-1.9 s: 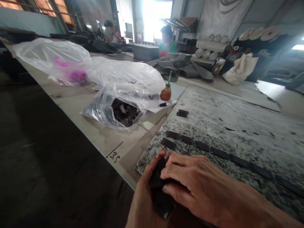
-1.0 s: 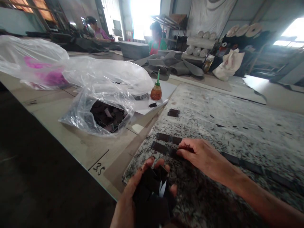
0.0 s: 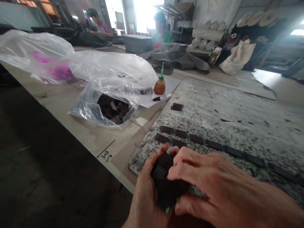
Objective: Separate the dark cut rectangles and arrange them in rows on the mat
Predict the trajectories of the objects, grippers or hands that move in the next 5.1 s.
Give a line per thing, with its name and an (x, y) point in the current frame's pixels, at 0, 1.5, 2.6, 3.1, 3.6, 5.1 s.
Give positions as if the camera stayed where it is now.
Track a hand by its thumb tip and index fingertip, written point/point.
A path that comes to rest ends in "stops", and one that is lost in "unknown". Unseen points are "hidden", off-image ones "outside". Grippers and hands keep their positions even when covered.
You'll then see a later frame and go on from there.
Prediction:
bunch of dark cut rectangles: (165, 181) (182, 176) (187, 172) (195, 174) (194, 178) (198, 177)
dark cut rectangle: hidden (206, 157) (218, 151) (213, 153) (217, 153) (217, 153)
left hand: (160, 155)/(165, 147) (178, 149)/(182, 144) (181, 150)/(184, 146) (188, 149)/(192, 146) (186, 151)/(191, 150) (193, 155)/(206, 155)
right hand: (175, 196)/(171, 185) (204, 159)/(200, 160) (220, 149)/(219, 155) (216, 150)/(214, 152) (237, 142)/(232, 145) (202, 189)/(198, 177)

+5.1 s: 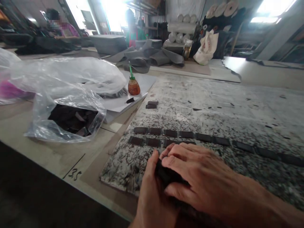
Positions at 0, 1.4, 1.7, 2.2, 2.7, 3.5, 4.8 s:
bunch of dark cut rectangles: (165, 174) (186, 180) (181, 171) (188, 174) (202, 185) (216, 186) hidden
left hand: (162, 153)/(172, 151) (170, 151)/(182, 148) (178, 156)/(185, 152) (182, 158)/(190, 154) (191, 156)/(195, 153) (197, 155)/(208, 154) unknown
right hand: (167, 186)/(163, 175) (214, 160)/(207, 158) (188, 207)/(184, 192) (222, 199)/(201, 188) (253, 160)/(238, 152) (254, 184)/(242, 178) (250, 151)/(245, 151)

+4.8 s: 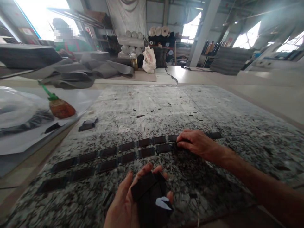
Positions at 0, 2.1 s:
right hand: (179, 143)/(177, 145) (198, 140)/(199, 139)

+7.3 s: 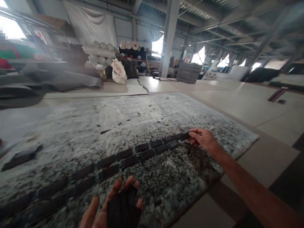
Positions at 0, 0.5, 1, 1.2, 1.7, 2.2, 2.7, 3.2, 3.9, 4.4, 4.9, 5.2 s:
bunch of dark cut rectangles: hidden hidden (122, 218) (124, 222) outside hidden hidden hidden hidden hidden hidden hidden
dark cut rectangle: (191, 136) (190, 139) (180, 144) stops
right hand: (187, 131)/(186, 133) (186, 135)/(186, 136) (190, 136)/(189, 136) (181, 145)/(181, 145) outside outside unknown

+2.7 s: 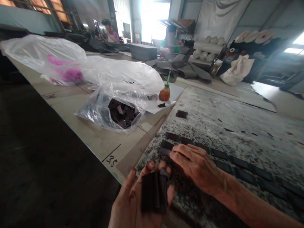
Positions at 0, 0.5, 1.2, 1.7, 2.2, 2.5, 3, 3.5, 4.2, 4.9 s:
bunch of dark cut rectangles: (154, 191) (156, 191) (172, 200) (171, 202) (170, 200) (171, 200) (171, 199) (171, 200) (181, 215) (177, 208)
dark cut rectangle: hidden hidden hidden (189, 164) (183, 161) (183, 162) (182, 162) (180, 160) (183, 159) (183, 159)
dark cut rectangle: hidden hidden hidden hidden hidden hidden hidden hidden (207, 204) (206, 168)
left hand: (142, 170)/(151, 157) (145, 172)/(150, 159) (161, 175)/(170, 166) (164, 180)/(169, 175) (165, 176)/(168, 171) (166, 177)/(169, 172) (166, 178)/(170, 173) (165, 176)/(172, 172) (177, 184)/(185, 181) (171, 182)/(178, 175)
right hand: (175, 160)/(170, 159) (173, 163)/(168, 162) (186, 185)/(178, 185) (200, 164)/(199, 167) (197, 169)/(191, 171) (194, 172)/(189, 170) (191, 167)/(187, 169) (188, 166)/(186, 167) (218, 192)/(217, 201) (225, 175)/(214, 174)

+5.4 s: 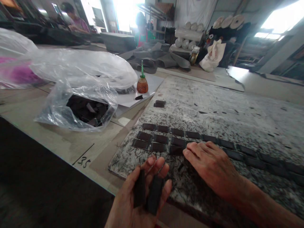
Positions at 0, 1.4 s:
bunch of dark cut rectangles: (149, 192) (171, 181)
dark cut rectangle: (154, 195) (196, 174)
left hand: (145, 168)/(152, 161) (170, 168)/(180, 155)
right hand: (194, 155)/(184, 155) (211, 172)/(205, 177)

